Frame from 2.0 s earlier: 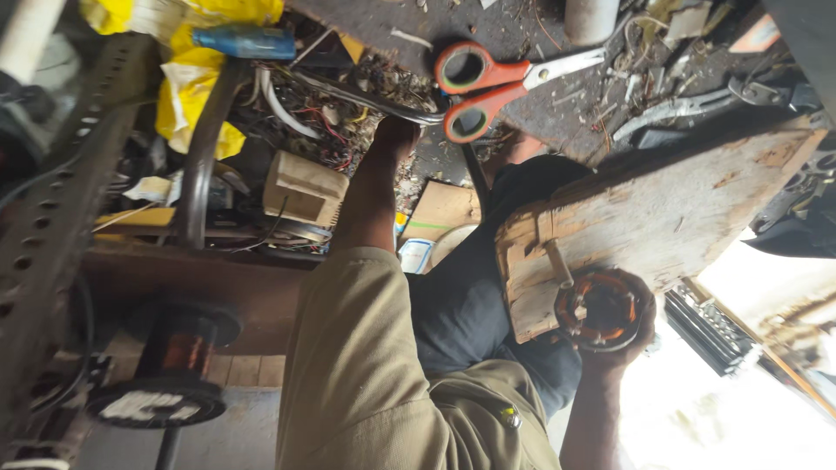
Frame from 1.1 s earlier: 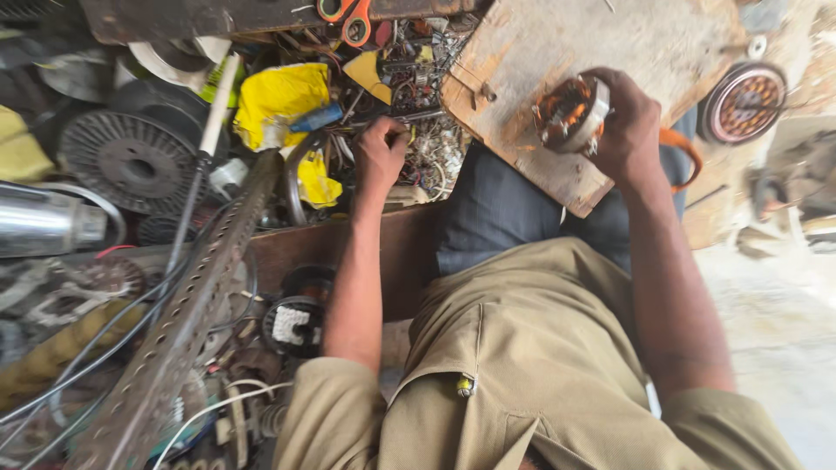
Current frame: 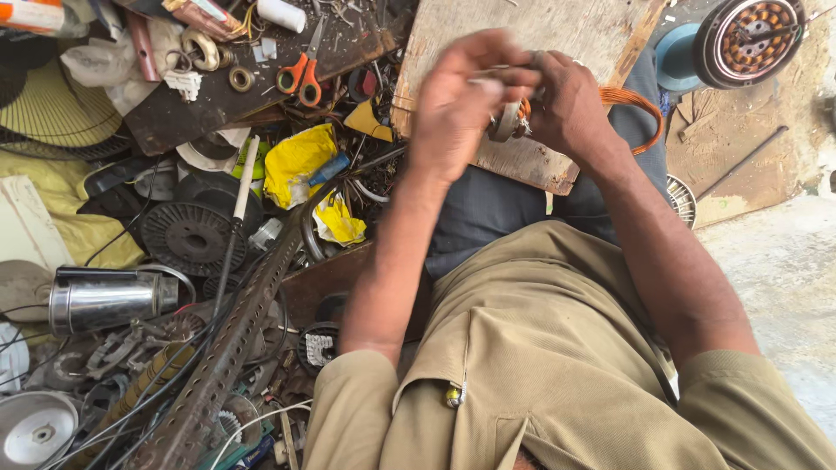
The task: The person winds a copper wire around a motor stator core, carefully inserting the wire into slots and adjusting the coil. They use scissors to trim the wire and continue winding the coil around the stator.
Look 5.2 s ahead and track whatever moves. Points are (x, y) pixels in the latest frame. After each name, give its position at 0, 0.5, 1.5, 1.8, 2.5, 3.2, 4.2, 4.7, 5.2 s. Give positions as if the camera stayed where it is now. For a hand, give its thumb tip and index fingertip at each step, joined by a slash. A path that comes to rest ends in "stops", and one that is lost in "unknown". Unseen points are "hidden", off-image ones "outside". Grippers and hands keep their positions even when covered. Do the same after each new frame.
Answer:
orange-handled scissors: (307, 65) (313, 52) (582, 164) (580, 167) (539, 172) (522, 190) (525, 195) (516, 195) (510, 190)
small piece of yellowish insulation paper: hidden hidden (481, 188) (467, 164) (479, 145) (478, 149) (480, 145) (491, 153) (491, 144)
left hand: (490, 84)/(499, 43) (329, 97)/(305, 70) (495, 191)/(499, 164) (475, 168)/(478, 150) (471, 155)/(474, 145) (481, 154)/(478, 135) (479, 150)/(473, 115) (488, 148)/(468, 117) (487, 143)/(461, 112)
right hand: (525, 98)/(512, 68) (537, 101)/(527, 52) (568, 142)/(544, 150) (564, 159)/(545, 141) (532, 213)/(523, 146) (527, 235)/(508, 175) (528, 232)/(510, 173) (524, 237)/(504, 177) (510, 232)/(492, 177)

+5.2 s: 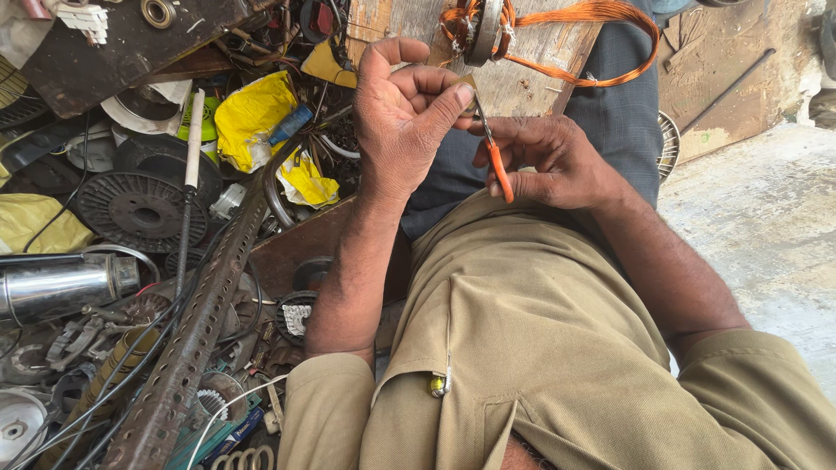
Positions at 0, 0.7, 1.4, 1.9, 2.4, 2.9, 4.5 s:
orange-handled scissors: (491, 144) (520, 117) (490, 136) (493, 134) (494, 132) (495, 132) hidden
small piece of yellowish insulation paper: (465, 89) (462, 101) (472, 91) (468, 83) (471, 80) (478, 89) (476, 111)
left hand: (461, 88)/(426, 51) (466, 102)/(442, 63) (462, 94)/(446, 63) (465, 93)/(449, 61) (466, 91)/(450, 58) (472, 91)/(456, 58) (464, 112)/(459, 95)
right hand: (494, 194)/(470, 129) (511, 162)/(500, 95) (489, 181)/(471, 120) (490, 177)/(473, 119) stops

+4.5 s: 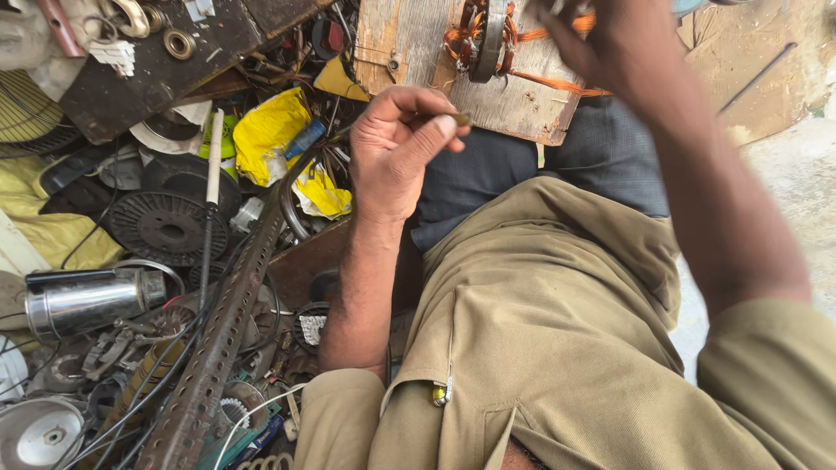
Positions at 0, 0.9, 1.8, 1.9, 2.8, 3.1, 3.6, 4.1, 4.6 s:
motor stator with copper coil: (487, 40) (487, 40) (468, 53) (463, 37) (458, 40) (457, 42) (457, 45) (455, 48) (463, 48)
small piece of yellowish insulation paper: (461, 120) (514, 120) hidden hidden hidden hidden (528, 21) hidden hidden
left hand: (450, 122)/(442, 107) (505, 130)/(505, 111) (484, 99)/outside (475, 95)/outside (471, 98)/outside (471, 100)/outside (471, 100)/outside (474, 107)/(499, 1) (482, 115)/(507, 0)

